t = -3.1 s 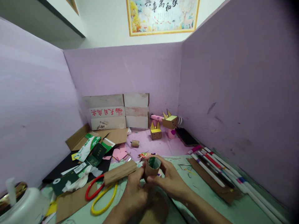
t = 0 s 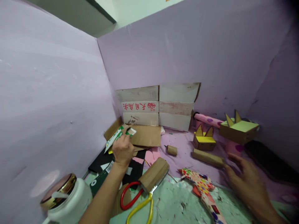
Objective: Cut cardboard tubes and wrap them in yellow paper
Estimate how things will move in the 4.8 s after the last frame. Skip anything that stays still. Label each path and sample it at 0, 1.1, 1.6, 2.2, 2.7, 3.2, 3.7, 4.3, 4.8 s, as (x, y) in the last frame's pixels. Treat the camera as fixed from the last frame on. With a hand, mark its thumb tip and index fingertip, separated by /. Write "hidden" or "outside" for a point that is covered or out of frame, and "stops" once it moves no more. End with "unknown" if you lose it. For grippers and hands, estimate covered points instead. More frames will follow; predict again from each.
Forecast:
long cardboard tube: (154, 175) (154, 175) (160, 171) (158, 170) (159, 184) stops
dark green packaging card: (107, 171) (114, 166) stops
green and white cardboard strip: (128, 131) (138, 136) stops
right hand: (225, 163)/(226, 156) (252, 203)/(245, 192) outside outside outside outside outside outside outside

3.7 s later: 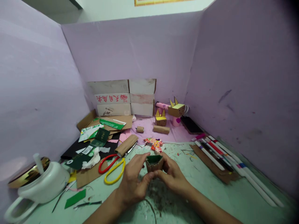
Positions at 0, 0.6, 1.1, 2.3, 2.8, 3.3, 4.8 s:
long cardboard tube: (127, 145) (127, 145) (127, 145) (127, 145) (127, 145) (127, 145) (145, 153)
wide creased cardboard tube: (155, 165) (158, 166) (159, 169) (150, 160) (154, 165) (158, 166) (155, 170)
left hand: (153, 172)/(152, 155) (153, 171)/(155, 165) (150, 173)/(153, 171) (146, 168)/(149, 156) (151, 170)/(154, 160) unknown
right hand: (151, 171)/(154, 166) (152, 163)/(153, 156) (152, 168)/(154, 164) (168, 150)/(166, 152) (160, 168)/(155, 147) (153, 173)/(152, 162) (158, 159)/(155, 143)

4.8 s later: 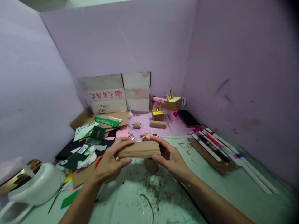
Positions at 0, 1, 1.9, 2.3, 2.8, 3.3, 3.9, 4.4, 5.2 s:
narrow cardboard tube: (158, 124) (158, 124) (158, 124) (158, 124) (148, 124) (145, 171) (146, 169) (145, 171) (143, 130)
long cardboard tube: (139, 150) (139, 152) (132, 116) (131, 120) stops
wide creased cardboard tube: (151, 166) (151, 166) (169, 123) (172, 123) (170, 139) (157, 166) (157, 166) (156, 169) (164, 126)
left hand: (132, 158)/(134, 144) (130, 156)/(130, 146) (132, 114)/(130, 112) (156, 123)/(155, 121) (150, 133)/(148, 130) (148, 185)/(148, 176) (147, 182)/(148, 174) (145, 183)/(146, 179) (144, 129)/(140, 130)
right hand: (152, 156)/(150, 139) (151, 159)/(150, 144) (168, 127)/(165, 118) (169, 121)/(170, 115) (167, 140)/(168, 128) (151, 178)/(150, 162) (152, 179)/(151, 167) (152, 188)/(149, 163) (162, 130)/(163, 126)

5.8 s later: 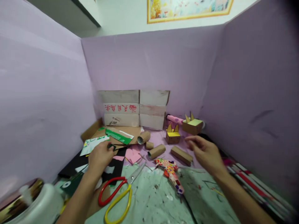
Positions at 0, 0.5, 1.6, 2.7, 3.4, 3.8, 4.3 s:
red and yellow scissors: (121, 190) (121, 190) (118, 193) (140, 214) stops
dark green packaging card: (89, 168) (88, 166) (79, 175) hidden (81, 168) (78, 172) (83, 169)
black paper sheet: (82, 165) (82, 165) (82, 165) (82, 165) (93, 157) (89, 160) (92, 167)
left hand: (113, 146)/(113, 144) (112, 143)/(112, 143) (116, 153)/(112, 155) unknown
right hand: (187, 143)/(183, 142) (140, 206)/(143, 211) (116, 185)/(116, 175) (134, 159)/(132, 162) (134, 163)/(131, 162) (120, 152)/(121, 150) unknown

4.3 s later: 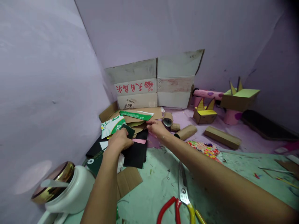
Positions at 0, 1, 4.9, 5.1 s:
white flattened box with red writing: (154, 82) (153, 102) (147, 83) (147, 83)
dark green packaging card: (107, 152) (114, 154) stops
left hand: (132, 142)/(128, 135) (135, 115)/(124, 96) (233, 160)/(236, 159) (188, 161)/(211, 164)

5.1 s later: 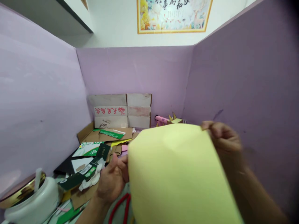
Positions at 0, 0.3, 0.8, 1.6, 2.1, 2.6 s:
yellow paper sheet: (180, 177) (143, 186) (148, 191) (146, 191) (144, 190) (144, 190)
left hand: (123, 152)/(138, 157) (126, 166)/(125, 162) (129, 167)/(130, 163) stops
right hand: (198, 135)/(201, 141) (167, 150)/(163, 150) (170, 160)/(167, 166) (171, 160)/(164, 171) (171, 162)/(162, 169) (171, 161)/(163, 168)

